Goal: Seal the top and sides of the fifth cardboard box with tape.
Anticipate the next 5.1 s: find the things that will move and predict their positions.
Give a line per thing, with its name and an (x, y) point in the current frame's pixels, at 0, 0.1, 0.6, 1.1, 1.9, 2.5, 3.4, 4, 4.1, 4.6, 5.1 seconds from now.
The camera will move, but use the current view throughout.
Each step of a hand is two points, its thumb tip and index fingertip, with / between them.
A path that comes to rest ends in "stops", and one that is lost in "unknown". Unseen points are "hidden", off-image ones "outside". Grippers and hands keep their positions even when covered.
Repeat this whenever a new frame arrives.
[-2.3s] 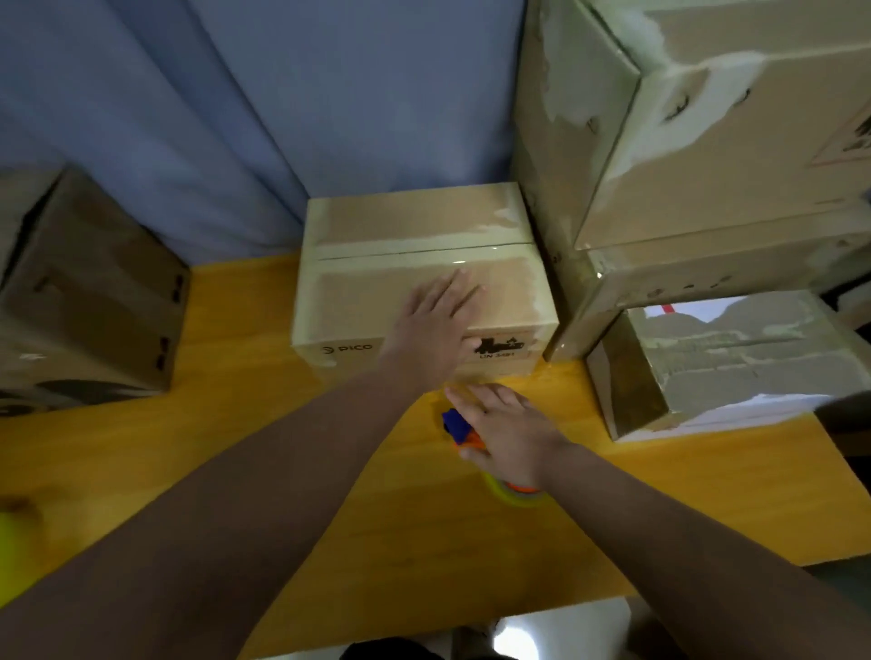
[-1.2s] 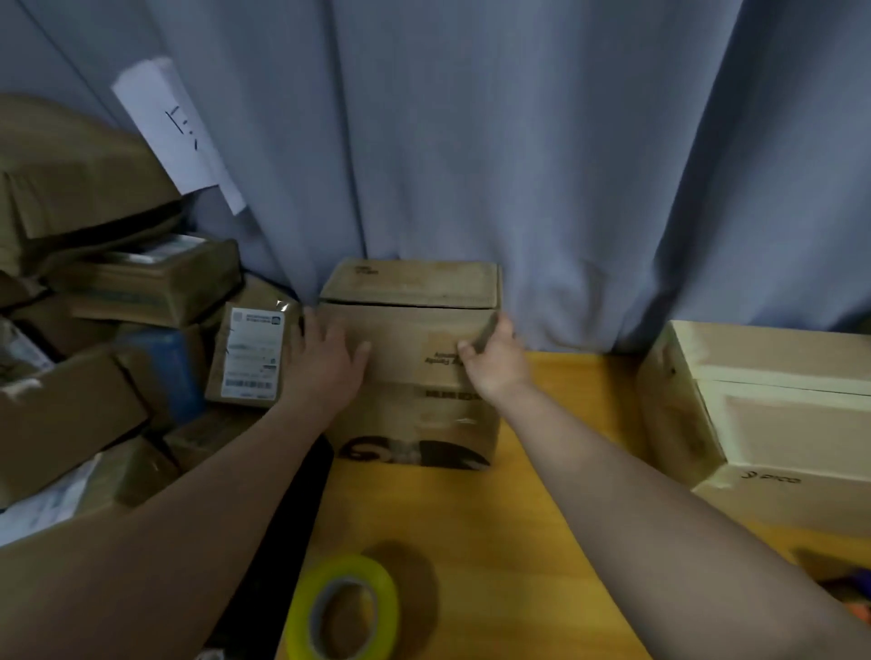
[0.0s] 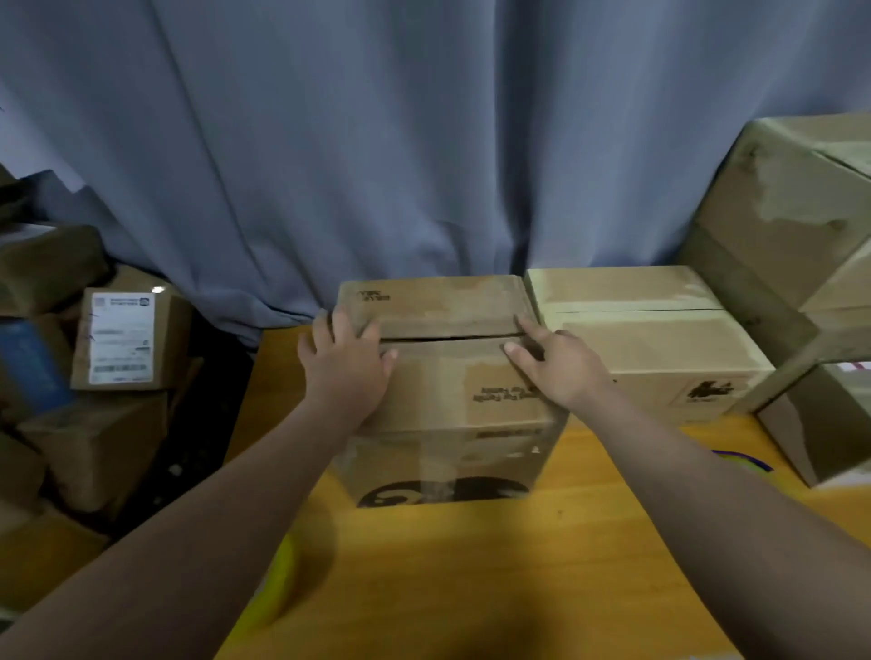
blue and orange tape dispenser with yellowish tape roll: (742, 463) (742, 463) (696, 489) (639, 380) (402, 258) (425, 263) (461, 297) (452, 298) (441, 299) (460, 304) (457, 310)
left hand: (393, 347)/(374, 319) (450, 350)/(427, 321) (670, 451)/(650, 426) (620, 398)/(607, 371) (406, 435)/(408, 319) (404, 440)/(406, 329) (382, 273)/(395, 291) (379, 263)/(386, 281) (361, 267)/(364, 284) (303, 321)/(296, 346) (335, 335)/(315, 370)
right hand: (508, 336)/(521, 307) (555, 334)/(566, 306) (734, 483)/(704, 441) (686, 386)/(690, 352) (401, 239)/(404, 265) (413, 248)/(413, 268) (453, 303)/(443, 237) (440, 299)/(423, 212) (432, 297)/(397, 220) (434, 288)/(387, 249) (429, 293)/(380, 256)

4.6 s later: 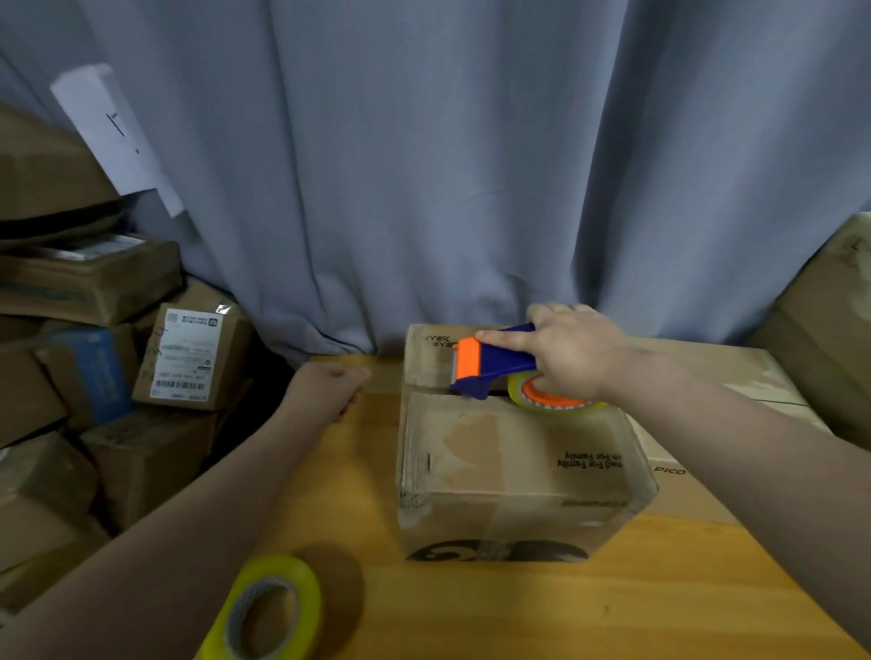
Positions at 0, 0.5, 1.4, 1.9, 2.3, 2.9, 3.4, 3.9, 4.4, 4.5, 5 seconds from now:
brown cardboard box with black print: (514, 446) (514, 446) (531, 437) (534, 430) (528, 434) (521, 442) (515, 442) (517, 441) (457, 426) stops
blue and orange tape dispenser with yellowish tape roll: (528, 369) (522, 373) (527, 370) (531, 371) (529, 369) (613, 366) (614, 383) (611, 379) (613, 364) (627, 375) (614, 384)
left hand: (370, 368)/(361, 394) (397, 384)/(374, 420) (481, 506)/(435, 364) (491, 490)/(439, 352) (488, 492)/(449, 367) (487, 499)/(449, 374) (555, 436)/(509, 379) (578, 497)/(507, 383) (498, 471)/(447, 368) (499, 468)/(447, 368) (558, 445)/(507, 365)
right hand: (512, 356)/(469, 310) (505, 359)/(458, 315) (482, 347)/(460, 309) (492, 344)/(459, 332) (489, 338)/(458, 332) (587, 375)/(535, 346) (575, 384)/(538, 355) (563, 380)/(538, 343) (576, 366)/(537, 326) (595, 377)/(558, 338) (617, 406)/(557, 332)

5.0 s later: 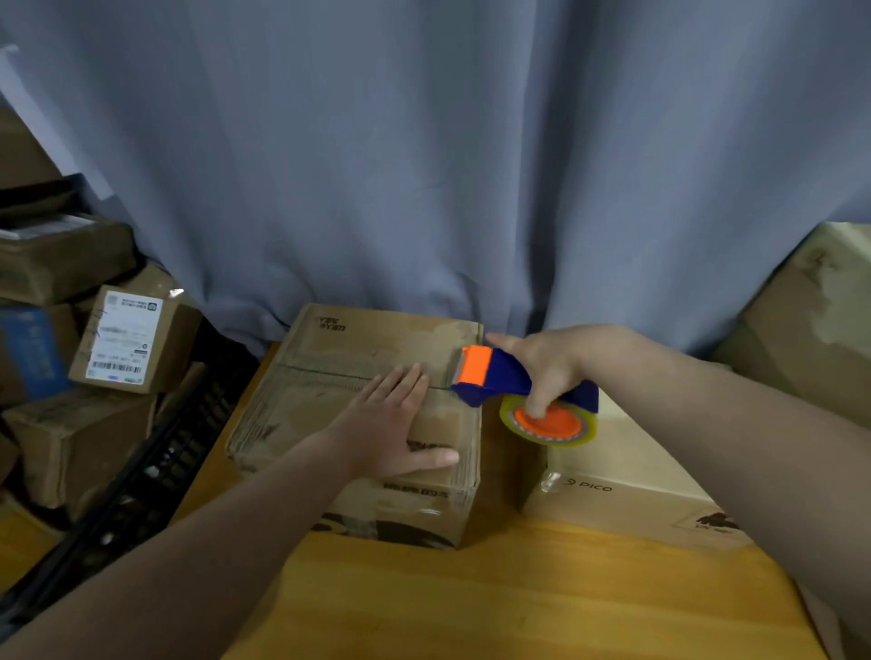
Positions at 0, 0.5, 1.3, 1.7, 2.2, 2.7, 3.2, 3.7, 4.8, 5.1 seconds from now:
brown cardboard box with black print: (370, 422) (375, 417) (386, 409) (380, 414) (380, 420) (375, 421) (359, 415) (335, 392) (345, 393) (346, 395)
blue and orange tape dispenser with yellowish tape roll: (531, 395) (544, 403) (537, 365) (539, 370) (585, 406) (568, 411) (555, 418) (559, 473) (559, 512) (519, 511)
left hand: (455, 455)/(429, 367) (497, 436)/(433, 362) (475, 487)/(430, 364) (470, 490)/(433, 376) (466, 456)/(433, 375) (379, 397)/(369, 356) (469, 436)/(454, 363) (419, 397)/(415, 351) stops
right hand: (527, 418)/(483, 335) (499, 351)/(504, 335) (484, 353)/(472, 354) (491, 347)/(494, 350) (523, 367)/(562, 390) (509, 373)/(544, 385) (495, 372)/(535, 393) (521, 409)/(558, 452) (514, 495)/(501, 436) (480, 477)/(492, 474)

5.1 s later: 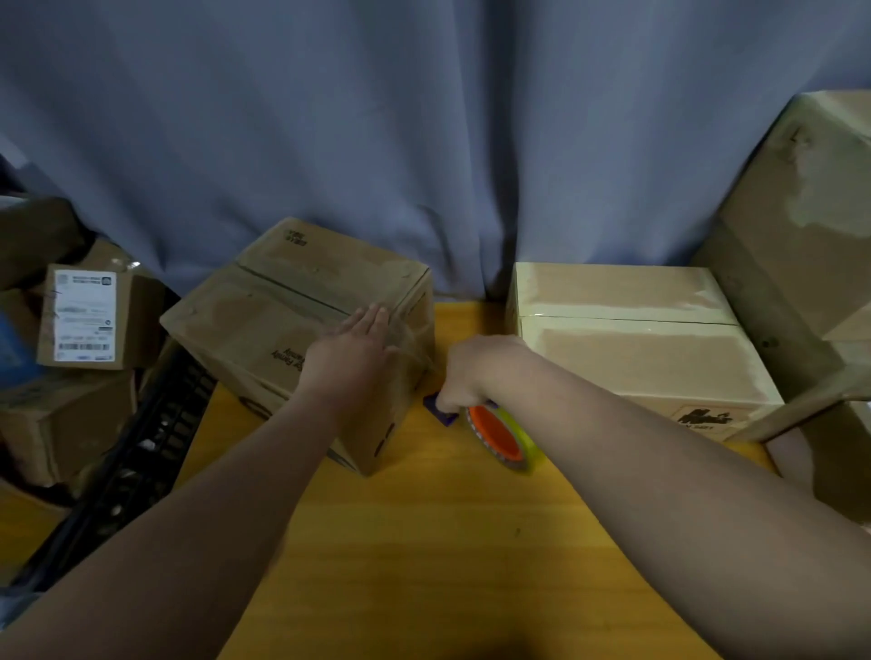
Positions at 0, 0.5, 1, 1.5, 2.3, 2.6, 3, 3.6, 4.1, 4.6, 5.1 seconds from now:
brown cardboard box with black print: (313, 340) (314, 339) (314, 337) (316, 336) (316, 332) (315, 334) (310, 332) (314, 341) (330, 349) (407, 355) (382, 344)
blue and orange tape dispenser with yellowish tape roll: (490, 426) (541, 507) (535, 503) stops
left hand: (394, 337)/(382, 293) (395, 336)/(382, 296) (402, 340)/(385, 301) (401, 341)/(386, 298) (376, 346)/(380, 297) (402, 319)/(377, 288) (396, 393)/(415, 344) (308, 307)/(309, 280) (344, 370)/(324, 310) (375, 332)/(353, 295) (414, 400)/(418, 331)
right hand: (455, 402)/(468, 398) (524, 473)/(528, 462) (437, 325)/(431, 317) (414, 338)/(433, 363) (389, 362)/(408, 376) (419, 365)/(437, 348) (417, 276)/(440, 266) (385, 286)/(413, 279) (417, 316)/(441, 306) (441, 320)/(490, 323) (421, 322)/(464, 308)

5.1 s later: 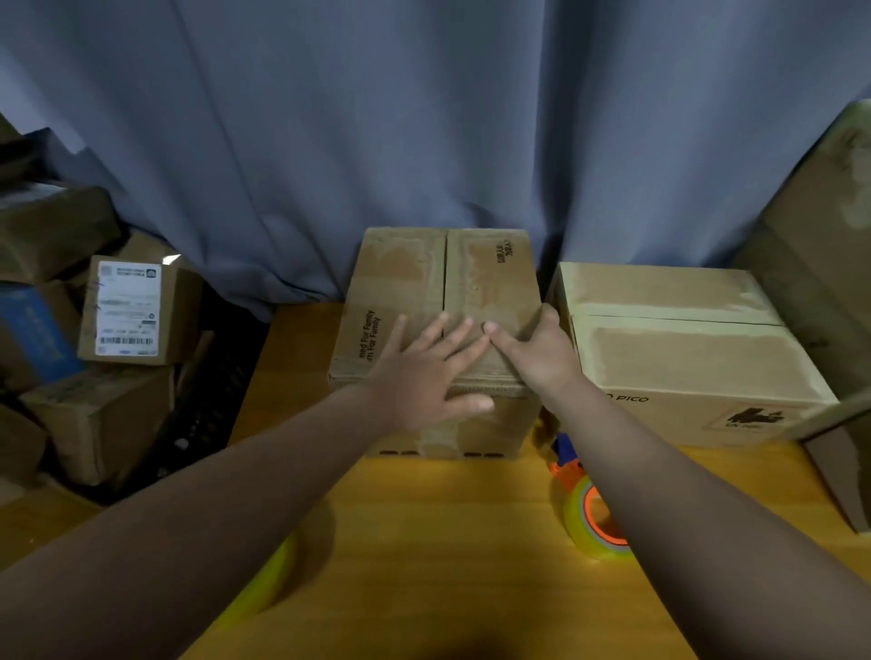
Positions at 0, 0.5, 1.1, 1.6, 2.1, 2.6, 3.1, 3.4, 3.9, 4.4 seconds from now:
blue and orange tape dispenser with yellowish tape roll: (591, 504) (606, 499) (571, 480) (481, 439) (486, 373) (466, 369) (482, 365) (486, 376) stops
left hand: (489, 395)/(486, 327) (543, 435)/(563, 399) (507, 405)/(511, 464) (420, 381)/(423, 392) (306, 338)/(307, 347) (310, 355)/(280, 391) (324, 350)/(304, 371) (345, 365)/(324, 400) (358, 371)/(352, 409) (332, 363)/(369, 363)
right hand: (488, 318)/(524, 305) (612, 453)/(600, 436) (575, 488)/(561, 419) (482, 445)/(463, 339) (495, 362)/(434, 291) (461, 343)/(402, 316) (478, 330)/(421, 306) (487, 344)/(430, 314) (498, 346)/(435, 314) (494, 348)/(436, 315)

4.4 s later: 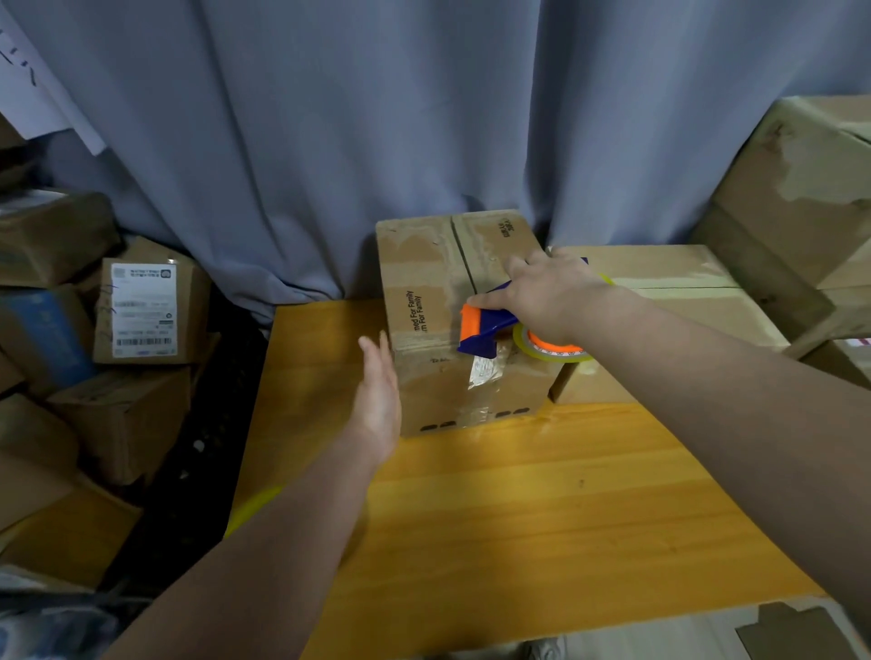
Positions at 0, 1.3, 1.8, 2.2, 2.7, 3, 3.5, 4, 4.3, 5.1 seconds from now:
blue and orange tape dispenser with yellowish tape roll: (528, 324) (531, 330) (627, 301) (612, 316) (564, 324) (667, 298) (704, 299) (705, 296) (729, 307) (671, 397)
left hand: (374, 336)/(397, 341) (465, 371)/(442, 311) (458, 369)/(438, 311) (536, 366)/(513, 302) (501, 359)/(486, 301) (495, 360)/(487, 304) (525, 363)/(521, 301) (541, 341)/(538, 295) (558, 332)/(528, 296) (560, 343)/(525, 297)
right hand: (521, 310)/(465, 286) (525, 319)/(454, 291) (606, 296)/(539, 285) (595, 309)/(529, 296) (560, 320)/(494, 293) (637, 296)/(574, 275) (679, 299)/(618, 271) (682, 297)/(628, 264) (706, 315)/(653, 282) (664, 392)/(630, 375)

